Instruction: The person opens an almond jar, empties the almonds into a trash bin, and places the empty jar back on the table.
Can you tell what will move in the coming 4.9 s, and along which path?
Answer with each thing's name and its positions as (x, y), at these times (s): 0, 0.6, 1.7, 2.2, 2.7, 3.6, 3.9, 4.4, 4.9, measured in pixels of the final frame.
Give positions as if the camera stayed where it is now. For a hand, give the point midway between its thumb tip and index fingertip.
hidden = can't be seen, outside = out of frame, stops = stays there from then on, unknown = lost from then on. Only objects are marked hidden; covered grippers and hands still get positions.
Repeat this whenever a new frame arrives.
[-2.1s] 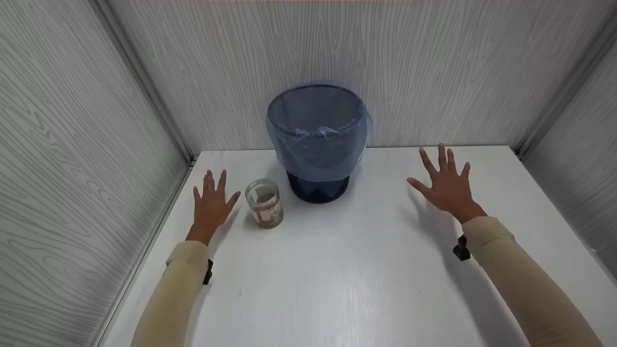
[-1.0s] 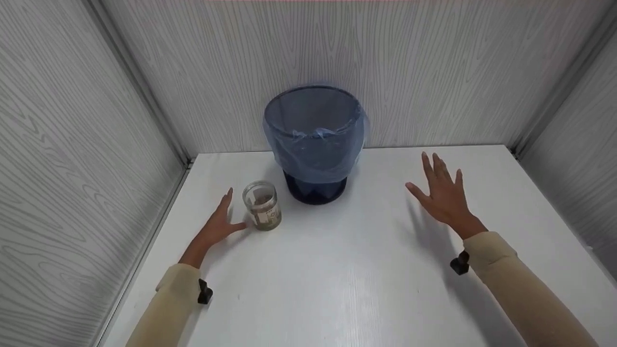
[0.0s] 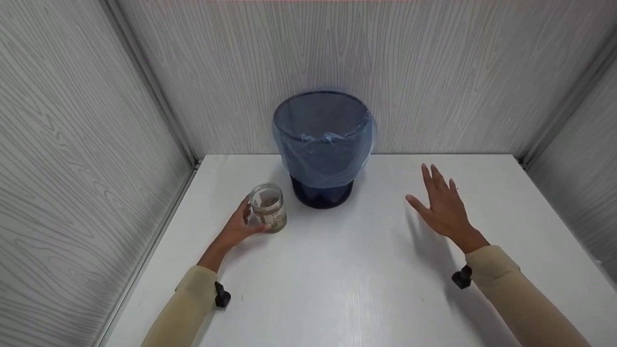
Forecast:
clear plastic almond jar: (269, 209) (269, 209) (269, 210) (269, 210) (269, 211) (274, 206) (279, 208) (286, 210) (297, 214)
clear plastic jar lid: (266, 198) (266, 196) (266, 197) (266, 198) (267, 196) (276, 194) (284, 197) (295, 200) (307, 207)
left hand: (255, 204) (264, 202) (269, 204) (269, 203) (269, 201) (273, 201) (279, 202) (286, 205) (293, 210)

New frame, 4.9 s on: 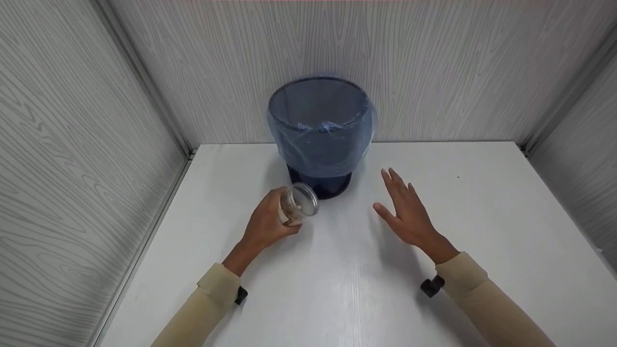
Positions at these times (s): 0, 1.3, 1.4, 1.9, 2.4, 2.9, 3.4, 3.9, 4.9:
clear plastic almond jar: (294, 205) (307, 201) (309, 201) (319, 203) (324, 203) (328, 204) (331, 204) stops
clear plastic jar lid: (305, 199) (322, 197) (324, 197) (333, 200) (340, 200) (344, 200) (347, 201) (348, 202) (352, 204)
left hand: (291, 202) (304, 195) (305, 195) (313, 198) (319, 198) (323, 197) (326, 197) stops

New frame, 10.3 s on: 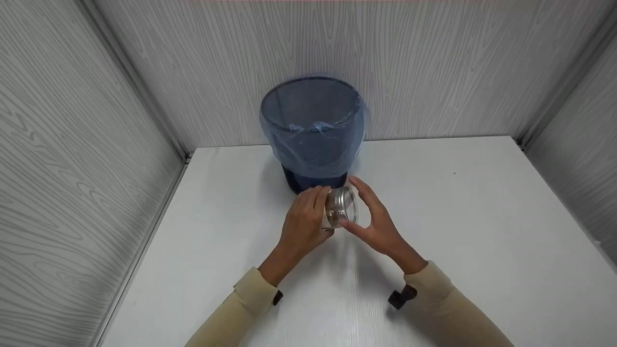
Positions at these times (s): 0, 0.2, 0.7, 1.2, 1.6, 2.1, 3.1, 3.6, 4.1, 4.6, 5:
right hand: (341, 196) (345, 194) (342, 195) (341, 197) (339, 198) (336, 198) (331, 203) (336, 191) (333, 193) (333, 198) (334, 201)

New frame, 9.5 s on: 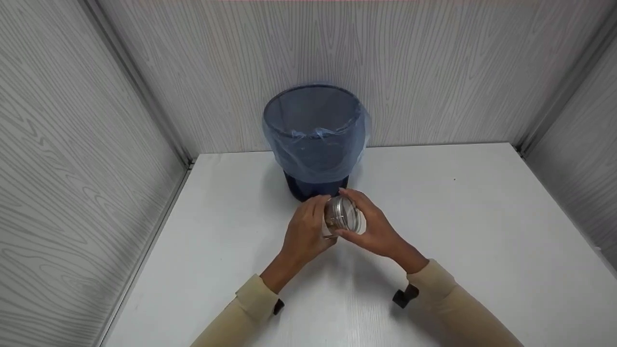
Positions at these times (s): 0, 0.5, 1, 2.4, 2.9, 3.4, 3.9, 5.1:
clear plastic jar lid: (353, 213) (354, 213) (355, 211) (354, 215) (356, 213) (356, 213) (358, 211) (365, 209)
right hand: (336, 206) (335, 208) (340, 201) (336, 209) (338, 209) (340, 207) (342, 205) (350, 200)

